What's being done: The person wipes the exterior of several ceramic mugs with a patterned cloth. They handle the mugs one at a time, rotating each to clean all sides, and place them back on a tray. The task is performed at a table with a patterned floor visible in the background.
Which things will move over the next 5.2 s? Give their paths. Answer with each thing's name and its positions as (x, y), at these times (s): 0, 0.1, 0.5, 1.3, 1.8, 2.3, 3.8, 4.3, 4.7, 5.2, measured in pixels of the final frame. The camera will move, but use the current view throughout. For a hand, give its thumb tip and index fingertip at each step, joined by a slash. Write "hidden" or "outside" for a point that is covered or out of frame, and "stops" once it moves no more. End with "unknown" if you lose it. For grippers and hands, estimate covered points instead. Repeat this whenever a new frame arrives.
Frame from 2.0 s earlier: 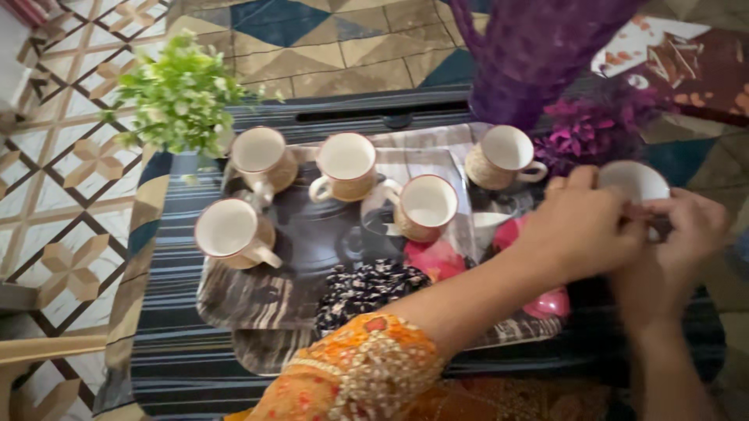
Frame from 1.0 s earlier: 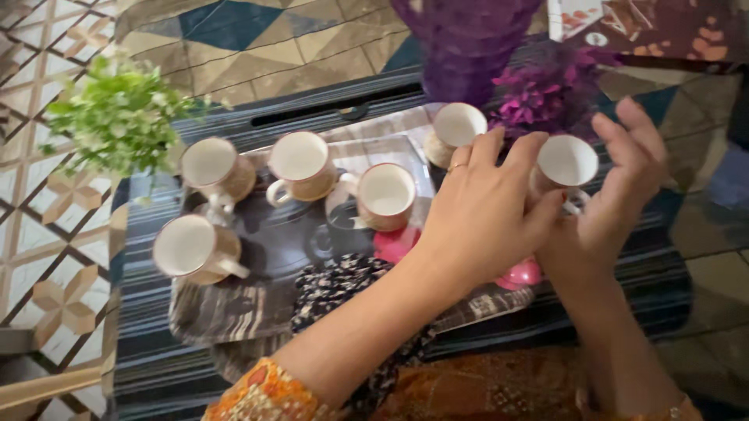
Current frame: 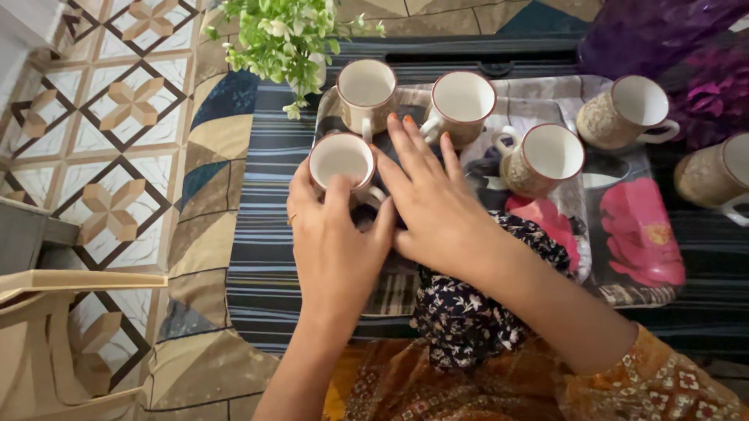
beige patterned ceramic mug: (343, 168) (347, 173) (414, 157) (642, 177) (626, 193) (659, 228) stops
beige patterned ceramic mug: (543, 160) (543, 160) (543, 160) (543, 160) (543, 160) (543, 160) (474, 208) (461, 198) (448, 197) (432, 203)
black floral cloth: (482, 298) (482, 298) (482, 298) (482, 298) (482, 298) (482, 298) (441, 275) (441, 281) (427, 280) (394, 280)
left hand: (388, 201)/(353, 171) (391, 207)/(353, 183) (454, 216)/(411, 182) (673, 253)/(637, 197) (658, 234)/(632, 207) (625, 277)/(631, 210) (445, 258)/(449, 210) (445, 278)/(445, 228) (430, 282)/(432, 233) (400, 273)/(382, 221)
right hand: (395, 225)/(374, 144) (394, 227)/(375, 144) (403, 220)/(442, 113) (607, 210)/(668, 153) (614, 224)/(649, 168) (612, 248)/(720, 181) (496, 200)/(478, 190) (494, 176)/(467, 180) (478, 178)/(449, 181) (462, 175)/(433, 179)

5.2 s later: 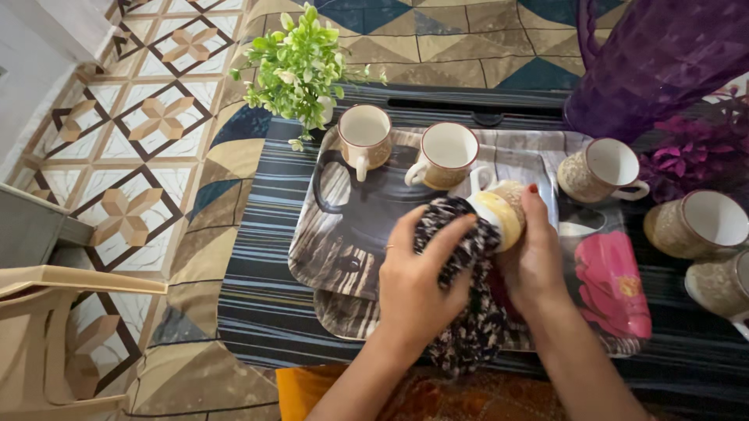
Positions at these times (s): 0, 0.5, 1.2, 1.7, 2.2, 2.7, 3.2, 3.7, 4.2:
beige patterned ceramic mug: (499, 214) (497, 212) (496, 209) (495, 208) (491, 206) (491, 203) (491, 202) (493, 210) (463, 212)
black floral cloth: (466, 278) (464, 272) (460, 264) (466, 271) (472, 274) (477, 269) (466, 263) (472, 277) (439, 273)
left hand: (467, 273)/(471, 219) (466, 261)/(463, 208) (463, 256)/(462, 201) (478, 269)/(470, 223) (467, 282)/(464, 210) (475, 281)/(480, 220) (459, 262)/(445, 199) (458, 274)/(453, 207) (432, 245)/(415, 196)
right hand: (535, 194)/(500, 191) (532, 193)/(500, 189) (535, 192)/(498, 189) (530, 192)/(494, 190) (531, 189)/(495, 186) (530, 186)/(497, 188) (531, 183)/(495, 182) (527, 194)/(494, 193) (486, 193)/(459, 195)

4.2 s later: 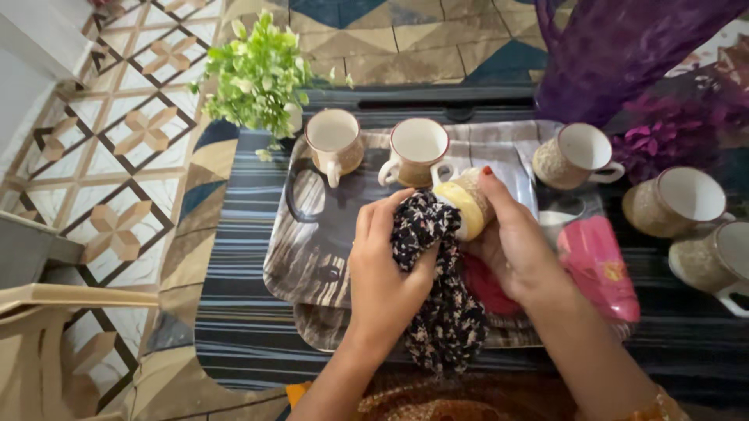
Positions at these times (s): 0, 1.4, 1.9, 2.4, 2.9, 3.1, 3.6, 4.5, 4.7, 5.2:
beige patterned ceramic mug: (465, 202) (502, 195) (506, 196) (541, 205) (511, 202) (515, 209) (516, 225) (514, 220) (509, 219) (511, 203)
black floral cloth: (439, 275) (466, 272) (471, 273) (494, 284) (482, 278) (463, 273) (469, 264) (472, 258) (465, 263) (491, 273)
left hand: (430, 244)/(408, 190) (457, 264)/(447, 189) (463, 253)/(445, 185) (490, 281)/(491, 213) (471, 295)/(480, 229) (460, 276)/(456, 203) (465, 276)/(463, 205) (462, 271)/(455, 199) (465, 266)/(443, 199) (473, 291)/(489, 222)
right hand: (490, 180)/(460, 183) (538, 164)/(503, 166) (544, 168)/(510, 167) (585, 185)/(536, 181) (551, 166)/(484, 177) (553, 171)/(487, 182) (525, 171)/(471, 178) (592, 161)/(488, 179) (546, 185)/(487, 170) (532, 169)/(506, 179)

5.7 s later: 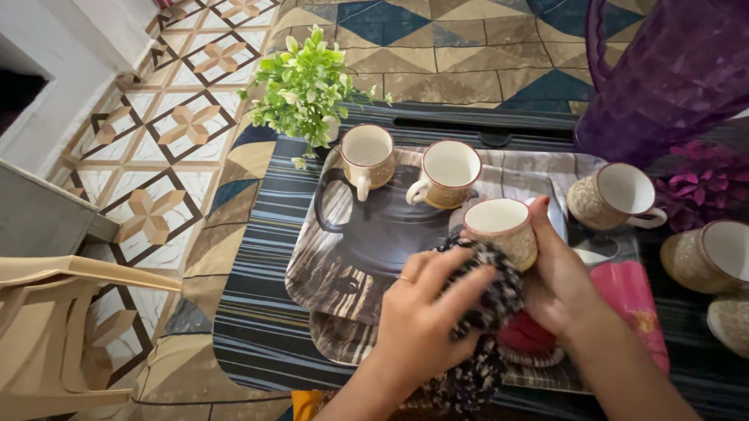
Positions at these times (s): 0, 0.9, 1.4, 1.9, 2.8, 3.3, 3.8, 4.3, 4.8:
beige patterned ceramic mug: (502, 233) (532, 257) (517, 267) (508, 252) (505, 241) (513, 243) (518, 252) (509, 261) (502, 258)
black floral cloth: (483, 310) (481, 317) (464, 316) (466, 310) (471, 314) (489, 319) (483, 318) (475, 322) (458, 322)
left hand: (473, 322)/(484, 266) (473, 330)/(492, 273) (458, 297)/(457, 237) (461, 306)/(462, 247) (465, 313)/(469, 250) (471, 332)/(492, 273) (478, 326)/(477, 265) (471, 313)/(473, 259) (462, 297)/(450, 252)
right hand: (544, 198)/(481, 215) (550, 204)/(517, 217) (537, 216)/(522, 207) (515, 241)/(475, 216) (530, 229)/(497, 214) (554, 216)/(511, 204) (537, 228)/(512, 215) (512, 241)/(501, 222) (521, 263)/(502, 218)

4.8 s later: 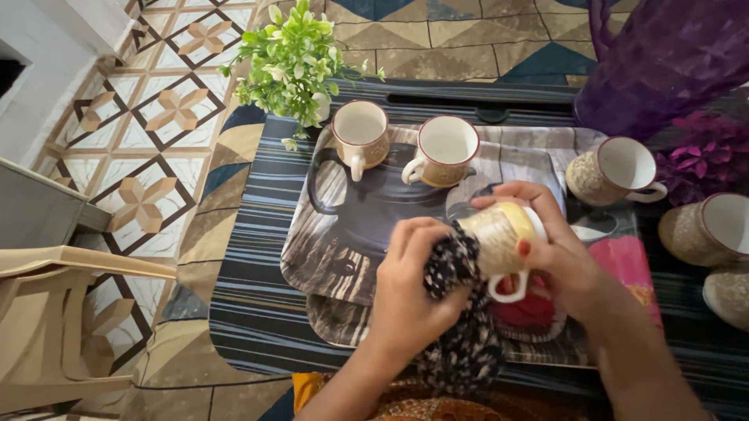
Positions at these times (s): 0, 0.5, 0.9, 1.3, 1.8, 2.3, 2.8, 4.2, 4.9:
beige patterned ceramic mug: (501, 239) (495, 239) (497, 241) (496, 237) (509, 233) (519, 217) (508, 213) stops
black floral cloth: (456, 304) (454, 300) (452, 302) (450, 297) (467, 295) (472, 286) (478, 289) (479, 305) (480, 304)
left hand: (461, 279)/(448, 232) (452, 267)/(429, 223) (455, 273)/(435, 226) (453, 268)/(430, 228) (458, 294)/(455, 235) (461, 294)/(462, 233) (470, 302)/(484, 246) (469, 304)/(483, 251) (466, 301)/(484, 255)
right hand: (521, 243)/(501, 198) (516, 247)/(504, 194) (532, 256)/(503, 198) (508, 279)/(504, 203) (533, 247)/(514, 183) (549, 210)/(508, 197) (550, 202)/(515, 204) (541, 206)/(503, 209) (536, 207)/(502, 206)

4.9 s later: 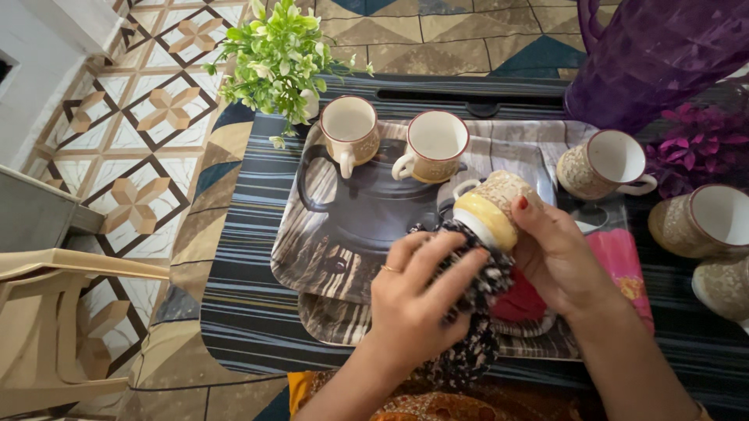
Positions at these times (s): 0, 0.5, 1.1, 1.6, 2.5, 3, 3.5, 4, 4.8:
beige patterned ceramic mug: (493, 209) (498, 211) (494, 212) (500, 215) (492, 222) (492, 230) (502, 232) (503, 230) (509, 228)
black floral cloth: (470, 298) (457, 290) (457, 294) (465, 295) (457, 295) (450, 286) (465, 291) (471, 303) (454, 292)
left hand: (457, 296)/(474, 250) (448, 282)/(452, 230) (450, 285)/(457, 235) (457, 296)/(465, 248) (450, 290)/(462, 239) (447, 285)/(450, 233) (460, 287)/(469, 249) (466, 300)/(484, 264) (451, 286)/(454, 234)
right hand: (525, 200)/(493, 200) (537, 199)/(495, 199) (519, 208)/(494, 184) (509, 225)/(498, 181) (503, 219)/(489, 187) (503, 218)/(483, 194) (528, 211)/(480, 196) (530, 200)/(492, 181) (543, 197)/(506, 178)

